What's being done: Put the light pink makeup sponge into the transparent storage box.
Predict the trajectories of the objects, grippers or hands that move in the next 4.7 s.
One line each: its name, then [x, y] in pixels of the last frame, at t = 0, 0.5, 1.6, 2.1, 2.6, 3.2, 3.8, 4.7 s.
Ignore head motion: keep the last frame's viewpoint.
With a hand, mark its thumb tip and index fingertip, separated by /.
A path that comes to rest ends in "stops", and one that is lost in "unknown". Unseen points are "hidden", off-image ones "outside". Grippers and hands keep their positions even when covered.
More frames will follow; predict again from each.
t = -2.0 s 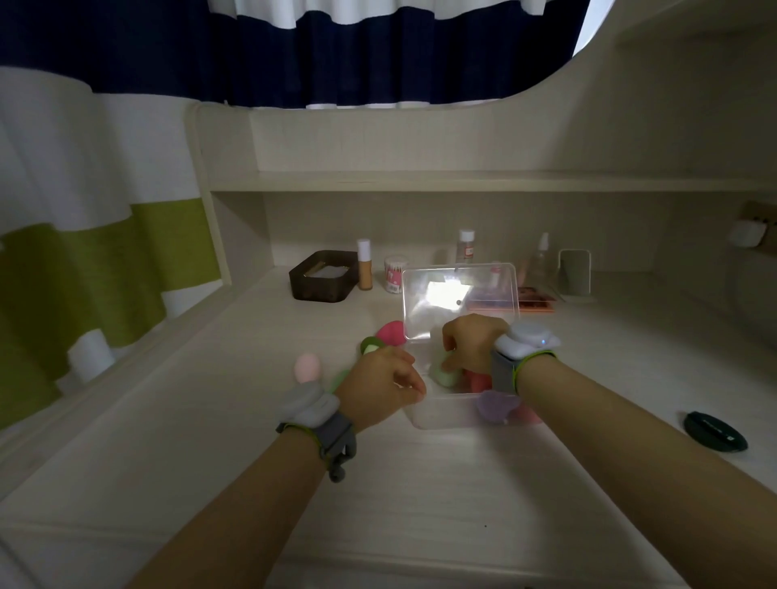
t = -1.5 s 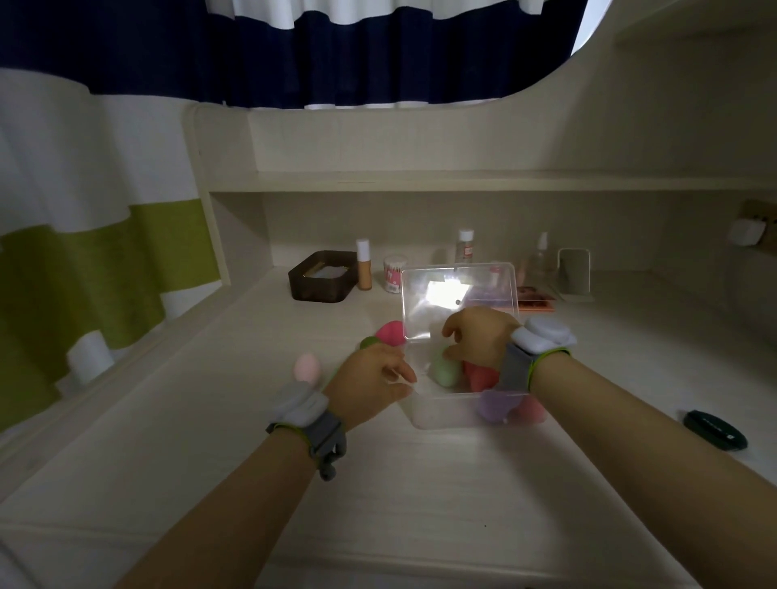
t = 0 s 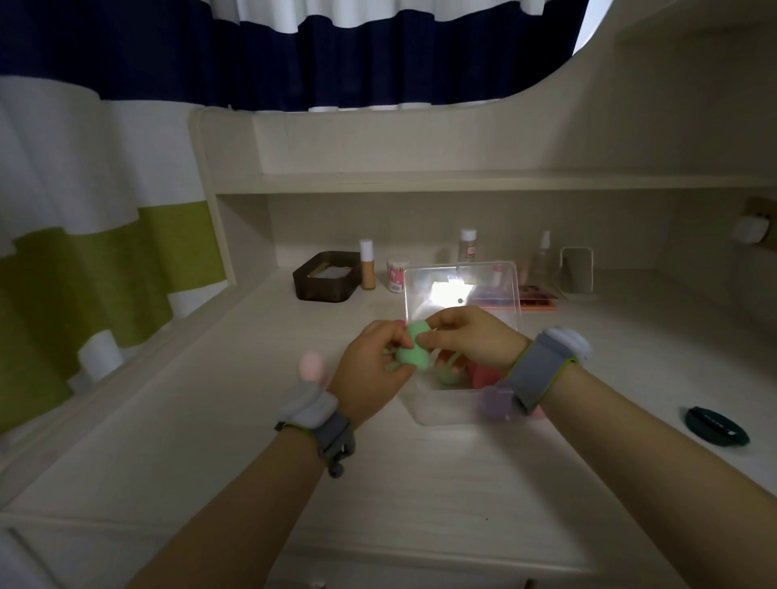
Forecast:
mint green makeup sponge: [415, 346] [454, 365] [458, 383] [451, 373] stops
pale green makeup sponge: [376, 353] [376, 353] [376, 353] [376, 353] [371, 356] [382, 346] [448, 354] [460, 395]
left hand: [407, 360]/[410, 344] [421, 384]/[422, 378] [420, 388]/[423, 381] [363, 362]/[369, 349] [365, 364]/[356, 347] [356, 342]/[366, 327] [419, 374]/[421, 365] [421, 387]/[423, 384]
right hand: [415, 338]/[415, 335] [454, 360]/[450, 348] [469, 369]/[455, 350] [410, 339]/[397, 337] [383, 358]/[390, 349] [383, 340]/[388, 327] [450, 336]/[447, 341] [468, 387]/[457, 381]

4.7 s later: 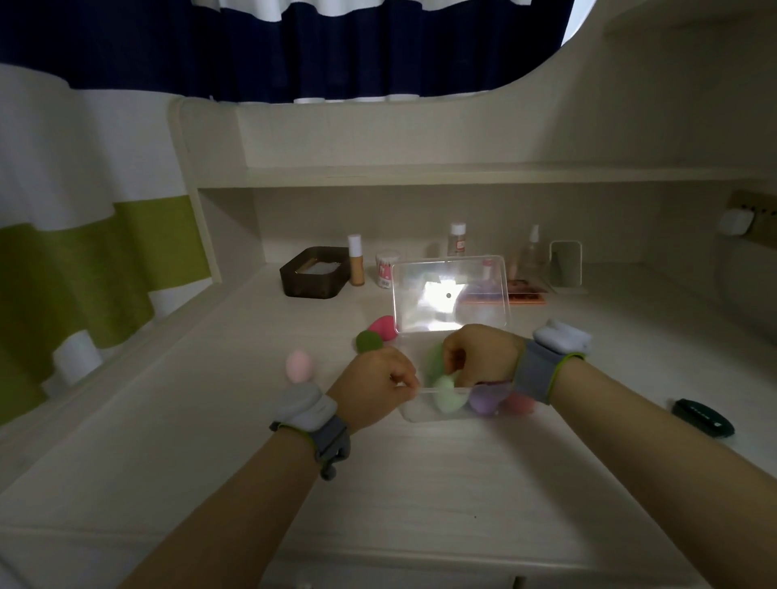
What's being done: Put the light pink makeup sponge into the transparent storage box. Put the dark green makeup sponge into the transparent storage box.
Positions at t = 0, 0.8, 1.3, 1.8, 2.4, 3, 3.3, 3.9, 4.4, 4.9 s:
light pink makeup sponge: [299, 366] [299, 366] [299, 366] [299, 366] [299, 359] [383, 329] [419, 338] [413, 358] [409, 370] [410, 370]
left hand: [411, 385]/[413, 382] [413, 384]/[417, 377] [365, 356]/[371, 342] [310, 370]/[289, 332] [312, 368]/[296, 342] [373, 318]/[377, 336] [406, 357]/[403, 343] [415, 376]/[401, 354] [416, 376]/[400, 358] [422, 374]/[403, 363]
right hand: [458, 384]/[447, 378] [471, 365]/[447, 371] [437, 319]/[412, 325] [350, 347]/[331, 338] [327, 367]/[315, 346] [370, 346]/[373, 325] [415, 335]/[417, 316] [412, 350]/[413, 336] [407, 360]/[413, 345] [409, 366]/[412, 345]

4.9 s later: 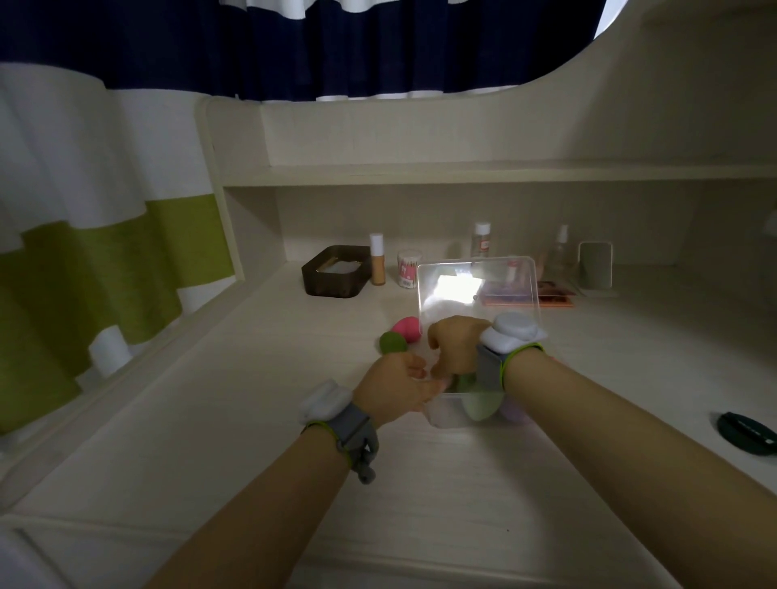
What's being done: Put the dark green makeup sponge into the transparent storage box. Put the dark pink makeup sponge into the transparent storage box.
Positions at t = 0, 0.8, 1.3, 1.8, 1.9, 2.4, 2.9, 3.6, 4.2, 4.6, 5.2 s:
dark green makeup sponge: [392, 342] [392, 342] [392, 342] [392, 342] [392, 342] [400, 342] [391, 338] [449, 360] [454, 374] [454, 379] [445, 381]
left hand: [449, 379]/[427, 366] [442, 380]/[423, 363] [442, 383]/[423, 368] [407, 364]/[396, 351] [410, 364]/[393, 343] [410, 353]/[398, 340] [395, 337]/[383, 327] [450, 375]/[456, 343] [457, 374]/[455, 359] [448, 366]/[445, 359] [451, 372]/[437, 350]
right hand: [435, 370]/[437, 348] [441, 357]/[438, 345] [445, 344]/[430, 336] [509, 324]/[491, 318] [521, 327]/[506, 314] [550, 336]/[546, 327] [553, 343]/[546, 334] stops

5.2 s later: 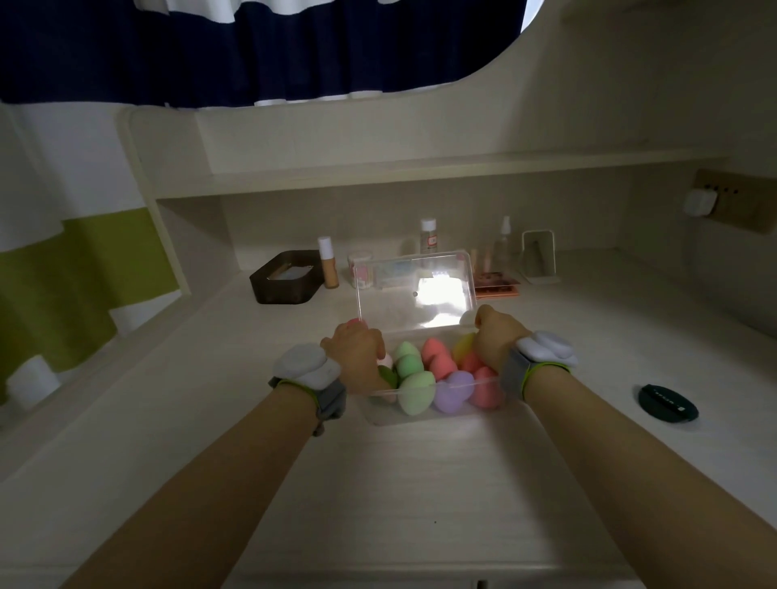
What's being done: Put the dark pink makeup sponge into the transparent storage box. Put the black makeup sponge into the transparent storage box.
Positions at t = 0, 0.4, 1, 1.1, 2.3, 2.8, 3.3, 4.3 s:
dark pink makeup sponge: [356, 322] [356, 322] [364, 330] [363, 331] [376, 370] [379, 376] [380, 378] [384, 397]
left hand: [391, 370]/[380, 349] [344, 323]/[340, 319] [366, 334]/[361, 328] [363, 334]/[358, 330] [379, 348]/[382, 351] [390, 350]/[379, 363] [392, 355]/[379, 364] [397, 373]/[379, 374]

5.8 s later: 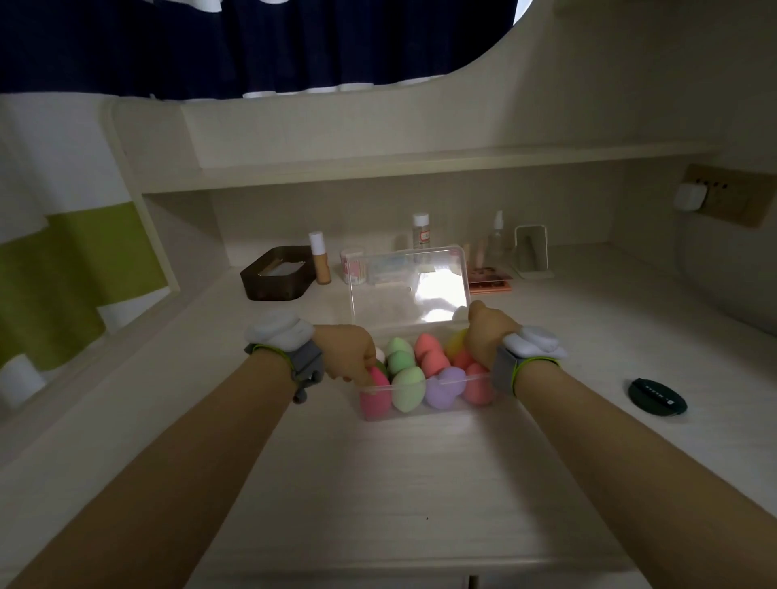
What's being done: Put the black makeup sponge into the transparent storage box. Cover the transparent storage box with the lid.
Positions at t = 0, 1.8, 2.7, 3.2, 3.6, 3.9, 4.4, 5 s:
flat black makeup sponge: [657, 397] hidden hidden [466, 327] [456, 340] [455, 346] [453, 350] [456, 361]
left hand: [378, 381]/[362, 379] [438, 372]/[432, 367] [422, 372]/[418, 369] [411, 370]/[406, 368] stops
right hand: [477, 341]/[473, 328] [612, 377]/[614, 381] [577, 353]/[582, 362] [477, 316]/[461, 297] [480, 336]/[446, 325] [466, 329]/[446, 336] [460, 335]/[450, 326] [455, 342]/[458, 341]

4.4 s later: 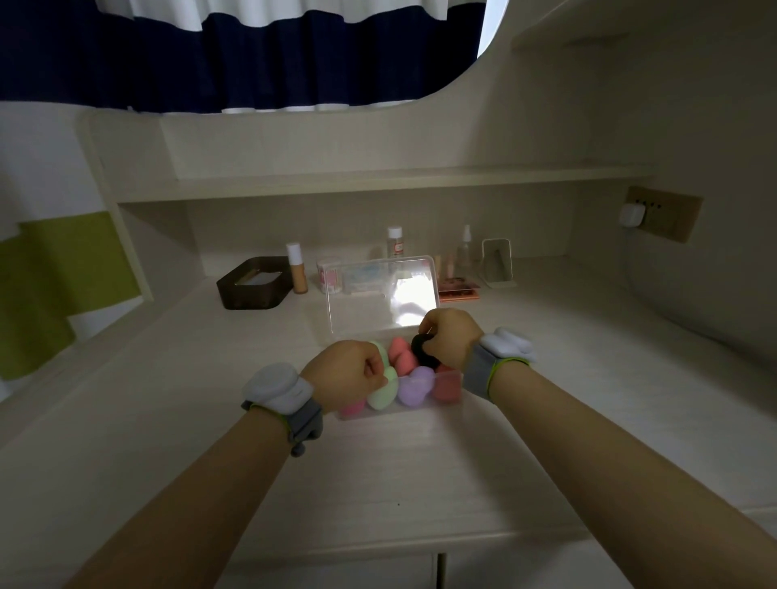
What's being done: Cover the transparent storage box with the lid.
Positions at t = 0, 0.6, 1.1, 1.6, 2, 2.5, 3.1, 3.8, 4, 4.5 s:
transparent storage box lid: [382, 295] [382, 295] [382, 295] [382, 295] [382, 295] [382, 295] [382, 295] [381, 289] [383, 288] [398, 289]
left hand: [383, 369]/[380, 369] [385, 368]/[380, 369] [385, 368]/[380, 370] [380, 364]/[379, 367] [381, 362]/[378, 364] [380, 363]/[377, 368] [349, 333]/[331, 305] [355, 328]/[343, 310] [362, 323]/[325, 302] [354, 328]/[326, 297]
right hand: [430, 337]/[421, 329] [426, 344]/[429, 343] [445, 343]/[443, 341] [449, 327]/[441, 332] [453, 327]/[441, 328] [448, 343]/[434, 335] [454, 313]/[450, 299] [432, 316]/[433, 290] [432, 315]/[435, 287] [452, 315]/[432, 289]

